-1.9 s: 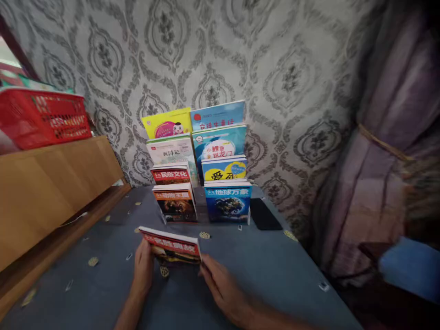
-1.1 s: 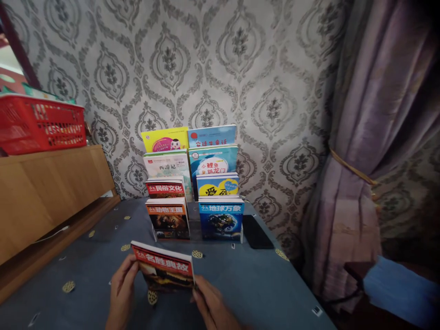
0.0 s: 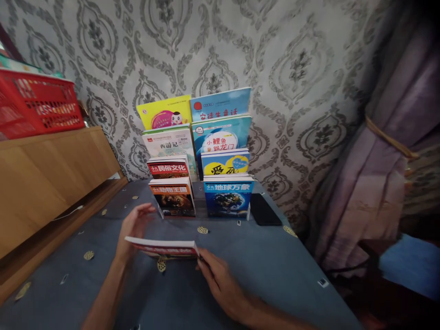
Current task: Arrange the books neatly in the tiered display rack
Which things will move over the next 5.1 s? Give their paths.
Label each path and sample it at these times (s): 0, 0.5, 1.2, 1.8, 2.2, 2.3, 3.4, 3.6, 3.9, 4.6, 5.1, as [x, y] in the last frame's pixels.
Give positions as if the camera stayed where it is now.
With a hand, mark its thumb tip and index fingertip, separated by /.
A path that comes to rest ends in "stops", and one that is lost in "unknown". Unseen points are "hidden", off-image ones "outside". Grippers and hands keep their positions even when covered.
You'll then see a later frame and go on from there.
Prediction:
red book titled 名胜典故: [165, 249] [160, 256] [159, 255] [180, 226] [187, 192] [187, 191] [177, 197] [176, 199] [174, 197] stops
left hand: [139, 209]/[151, 207] [177, 200]/[184, 189] [174, 195]/[182, 187] [160, 184]/[174, 187] [145, 184]/[166, 186] [153, 188]/[166, 186] [161, 197]/[164, 186] [160, 199]/[163, 187] [160, 199]/[162, 187] [162, 196]/[161, 187] [160, 199]/[156, 186]
right hand: [199, 260]/[187, 257] [200, 261]/[186, 255] [200, 262]/[186, 254] [201, 238]/[194, 237] [199, 209]/[196, 205] [199, 208]/[195, 203] [193, 203]/[188, 195] [194, 203]/[188, 193] [193, 205]/[190, 192] [195, 210]/[192, 194] [193, 212]/[190, 192]

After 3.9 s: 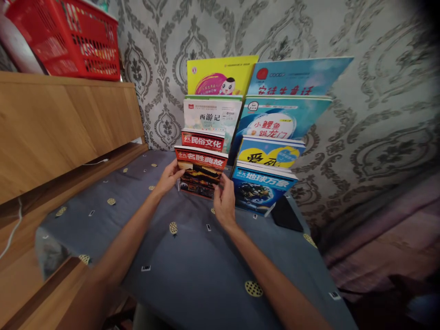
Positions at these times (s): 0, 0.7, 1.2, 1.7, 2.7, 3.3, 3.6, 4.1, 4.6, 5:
left hand: [187, 170]/[189, 159] [188, 168]/[187, 159] [183, 170]/[181, 157] [185, 170]/[176, 152] [193, 161]/[201, 151] [189, 165]/[201, 153] [185, 164]/[182, 147] [182, 167]/[183, 158] [181, 168]/[183, 159] [178, 173]/[183, 169]
right hand: [217, 185]/[218, 172] [216, 191]/[217, 174] [214, 192]/[216, 172] [213, 194]/[213, 176] [214, 194]/[213, 177] [215, 194]/[212, 179] [215, 192]/[212, 178] [210, 188]/[214, 171] [211, 189]/[213, 172] [216, 195]/[212, 183]

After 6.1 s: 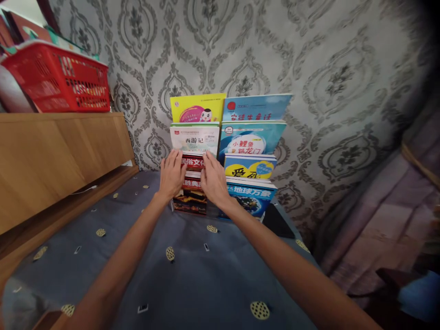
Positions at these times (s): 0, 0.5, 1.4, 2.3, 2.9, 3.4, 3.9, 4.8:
left hand: [186, 163]/[184, 151] [177, 178]/[175, 161] [231, 156]/[231, 144] [232, 158]/[234, 149] [221, 190]/[224, 182] [215, 195]/[219, 185] [206, 128]/[211, 114] [202, 99]/[205, 87]
right hand: [203, 170]/[200, 153] [230, 194]/[216, 185] [282, 163]/[281, 150] [282, 169]/[278, 156] [295, 219]/[291, 204] [280, 204]/[279, 189] [261, 143]/[257, 125] [249, 107]/[239, 97]

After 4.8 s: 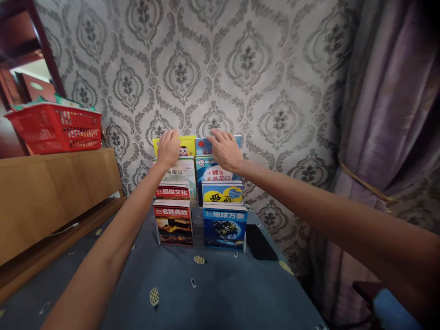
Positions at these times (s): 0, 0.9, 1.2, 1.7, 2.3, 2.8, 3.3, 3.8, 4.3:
left hand: [178, 141]/[180, 132] [179, 142]/[185, 141] [179, 142]/[186, 140] [178, 143]/[186, 141] [178, 143]/[185, 142] [179, 145]/[186, 140] [180, 139]/[188, 133] [185, 142]/[193, 140] [185, 140]/[193, 139]

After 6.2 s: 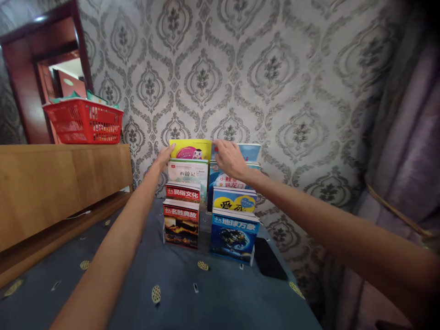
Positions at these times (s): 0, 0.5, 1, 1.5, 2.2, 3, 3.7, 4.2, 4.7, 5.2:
left hand: [176, 143]/[180, 148] [175, 140]/[183, 144] [175, 142]/[183, 145] [174, 142]/[182, 145] [173, 141]/[182, 145] [161, 144]/[171, 151] [169, 205]/[171, 197] [216, 194]/[220, 179] [214, 167]/[215, 162] [213, 175]/[220, 166]
right hand: [219, 154]/[211, 146] [203, 152]/[202, 151] [206, 152]/[204, 151] [205, 150]/[205, 149] [197, 138]/[208, 148] [212, 125]/[213, 136] [255, 227]/[249, 213] [257, 191]/[261, 180] [251, 169]/[250, 159] [255, 179]/[261, 165]

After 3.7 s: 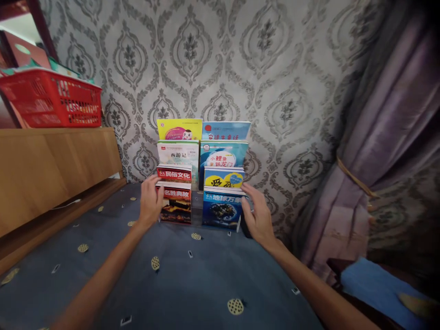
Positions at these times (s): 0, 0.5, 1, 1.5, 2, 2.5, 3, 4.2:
left hand: [162, 186]/[163, 179] [207, 173]/[210, 158] [205, 147]/[206, 142] [203, 154]/[211, 145] [206, 182]/[208, 166] [170, 170]/[166, 159] [163, 171]/[166, 163] [157, 171]/[160, 163]
right hand: [242, 199]/[237, 187] [245, 168]/[249, 157] [240, 147]/[239, 138] [243, 156]/[250, 142] [245, 174]/[242, 169] [197, 191]/[190, 179] [187, 185]/[184, 172] [189, 196]/[182, 184]

